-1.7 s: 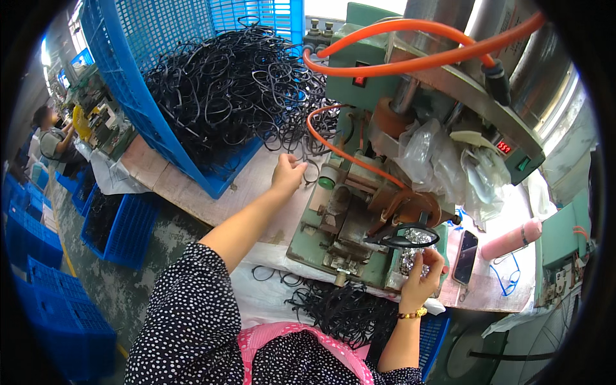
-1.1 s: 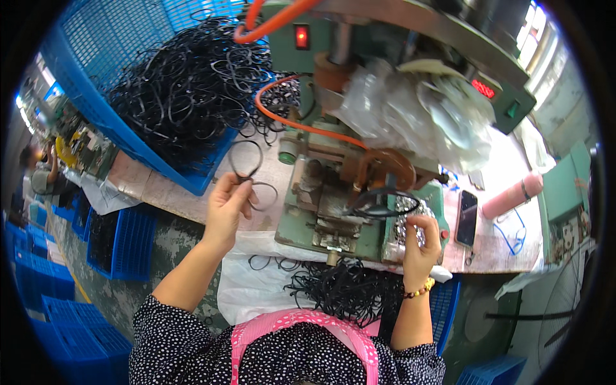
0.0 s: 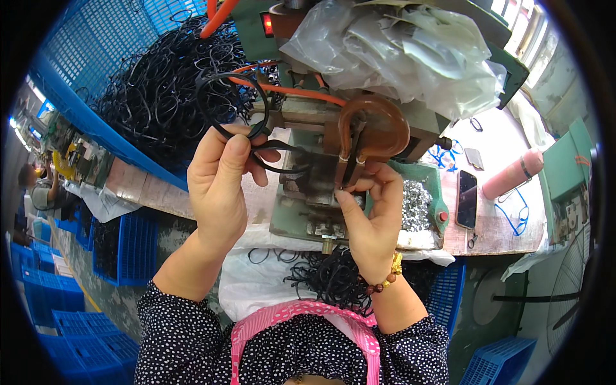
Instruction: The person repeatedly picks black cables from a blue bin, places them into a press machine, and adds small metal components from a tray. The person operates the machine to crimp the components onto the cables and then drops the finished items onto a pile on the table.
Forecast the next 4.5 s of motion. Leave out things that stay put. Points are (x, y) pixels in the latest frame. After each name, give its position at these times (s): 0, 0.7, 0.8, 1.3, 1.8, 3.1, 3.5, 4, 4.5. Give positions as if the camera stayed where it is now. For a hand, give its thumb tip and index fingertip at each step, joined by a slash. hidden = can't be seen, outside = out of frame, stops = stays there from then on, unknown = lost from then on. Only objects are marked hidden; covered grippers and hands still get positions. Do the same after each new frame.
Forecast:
black eyeglass frame: (256, 133) (263, 127) (263, 129) (306, 174) (361, 184) (394, 185) (394, 185) hidden hidden
black eyeglass frame: hidden hidden hidden hidden hidden (262, 147) (250, 197) (231, 183) (230, 154)
left hand: (234, 141)/(251, 133) (239, 137)/(257, 130) (239, 137)/(257, 130) (283, 182)/(294, 170) (343, 205)/(341, 190) (267, 185)/(268, 180) (256, 222)/(255, 217) (231, 193)/(236, 184) (217, 163)/(225, 155)
right hand: (338, 197)/(362, 166) (338, 192)/(360, 163) (339, 192)/(361, 162) (347, 194)/(366, 158) (436, 202)/(444, 189) (420, 205)/(420, 200) (416, 205)/(416, 199) (418, 207)/(417, 201) (355, 200)/(367, 179)

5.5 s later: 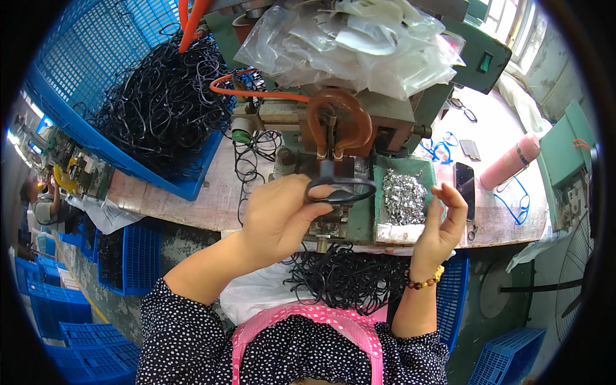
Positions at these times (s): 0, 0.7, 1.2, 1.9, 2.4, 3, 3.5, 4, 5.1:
black eyeglass frame: (340, 191) (364, 186) (375, 178) (375, 178) hidden hidden hidden hidden hidden
black eyeglass frame: hidden hidden (255, 148) (233, 163) (251, 176) (271, 184) (279, 189) (288, 191) (286, 197)
left hand: (322, 206)/(322, 191) (335, 206)/(328, 190) (251, 152)/(243, 138) (233, 171)/(237, 166) (251, 197)/(253, 180) (268, 205)/(273, 191) (274, 209)/(278, 197) (282, 215)/(287, 205) (282, 216)/(288, 203)
right hand: (434, 199)/(442, 185) (399, 211)/(402, 207) (400, 205)/(403, 202) (411, 207)/(410, 203) (411, 210)/(411, 207) (412, 209)/(412, 204) (410, 210)/(410, 203) stops

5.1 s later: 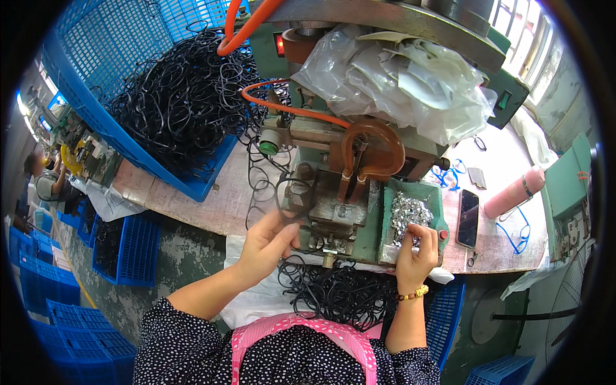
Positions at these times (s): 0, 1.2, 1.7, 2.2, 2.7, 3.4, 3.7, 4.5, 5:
black eyeglass frame: (297, 210) (278, 206) (258, 164) (263, 145) (348, 207) (367, 199) stops
left hand: (292, 228)/(299, 216) (276, 220)/(279, 208) (243, 181)/(257, 164) (254, 159)/(266, 144) (332, 225)/(343, 212) (341, 220)/(342, 207) (344, 222)/(345, 208) (254, 194)/(250, 183) (260, 201)/(255, 198)
right hand: (411, 234)/(412, 226) (413, 233)/(415, 227) (374, 224)/(382, 213) (341, 212)/(367, 179) (366, 222)/(376, 194) (439, 226)/(447, 215) (409, 239)/(414, 227) (407, 224)/(407, 220) (409, 228)/(411, 222)

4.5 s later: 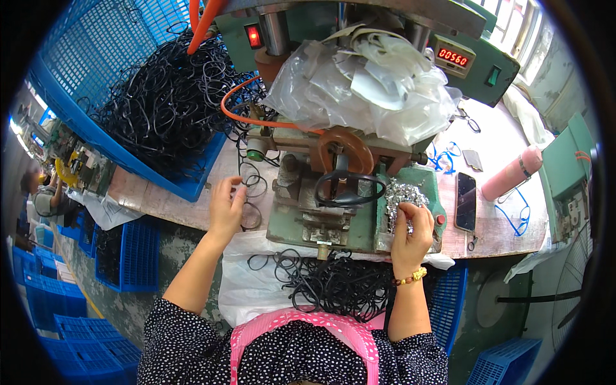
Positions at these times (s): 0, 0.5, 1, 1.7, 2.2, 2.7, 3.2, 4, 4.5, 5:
black eyeglass frame: (252, 200) (252, 200) (252, 200) (252, 200) (252, 200) (252, 200) (246, 195) (233, 193) (261, 134) (343, 204)
left hand: (246, 190)/(241, 179) (253, 197)/(248, 194) (250, 196)/(247, 196) (250, 197)/(247, 197) (249, 197)/(246, 197) (249, 196)/(246, 196) (241, 191)/(242, 190) (222, 195)/(220, 191) (245, 156)/(252, 141) (315, 218)/(315, 202)
right hand: (403, 211)/(402, 207) (405, 214)/(406, 208) (406, 213)/(404, 206) (403, 214)/(401, 208) (400, 215)/(400, 209) (400, 215)/(399, 209) (408, 215)/(408, 208) (404, 214)/(404, 206) (337, 201)/(357, 171) (353, 203)/(366, 174)

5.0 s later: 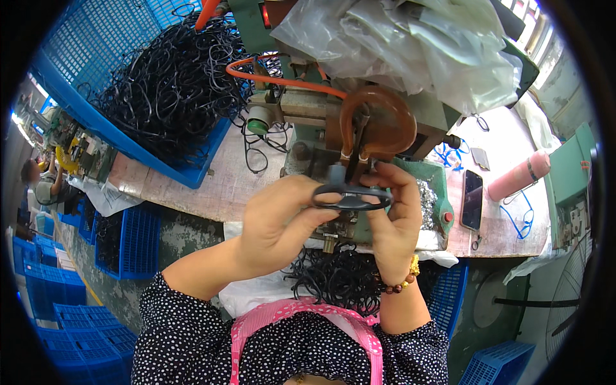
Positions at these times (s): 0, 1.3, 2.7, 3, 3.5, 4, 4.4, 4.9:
black eyeglass frame: (351, 196) (369, 183) (369, 183) hidden hidden hidden hidden hidden
black eyeglass frame: (255, 150) (255, 150) (247, 158) (260, 172) (253, 166) (249, 175) (262, 179) (266, 185)
left hand: (325, 211)/(327, 195) (261, 160)/(257, 147) (227, 175)/(230, 160) (246, 183)/(249, 172) (242, 178)/(243, 172) (235, 188)/(239, 176) (247, 191)/(250, 181) (253, 199)/(257, 189)
right hand: (363, 196)/(378, 166) (412, 204)/(415, 202) (410, 209)/(409, 201) stops

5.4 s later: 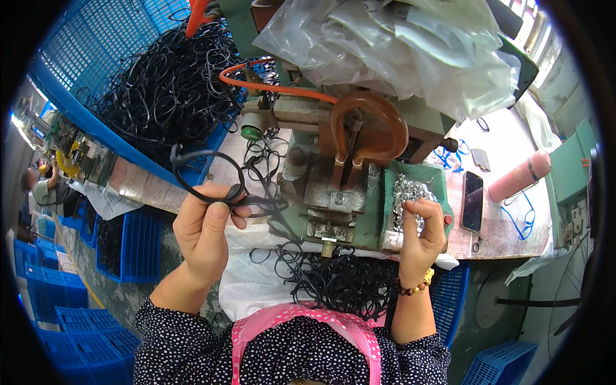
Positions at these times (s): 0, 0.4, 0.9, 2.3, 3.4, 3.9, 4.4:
black eyeglass frame: (231, 191) (259, 132) (293, 173) (351, 209) (361, 208) (356, 204) (348, 194)
left hand: (218, 206)/(231, 191) (232, 148)/(251, 131) (280, 195)/(286, 174) (331, 221)/(331, 205) (336, 220)/(335, 203) (333, 217)/(332, 198) (311, 225)/(302, 209)
right hand: (404, 213)/(407, 207) (350, 198)/(367, 171) (344, 197)/(365, 164) (353, 230)/(360, 219) (409, 212)/(411, 210) (421, 210)/(424, 210) (419, 210)/(421, 206)

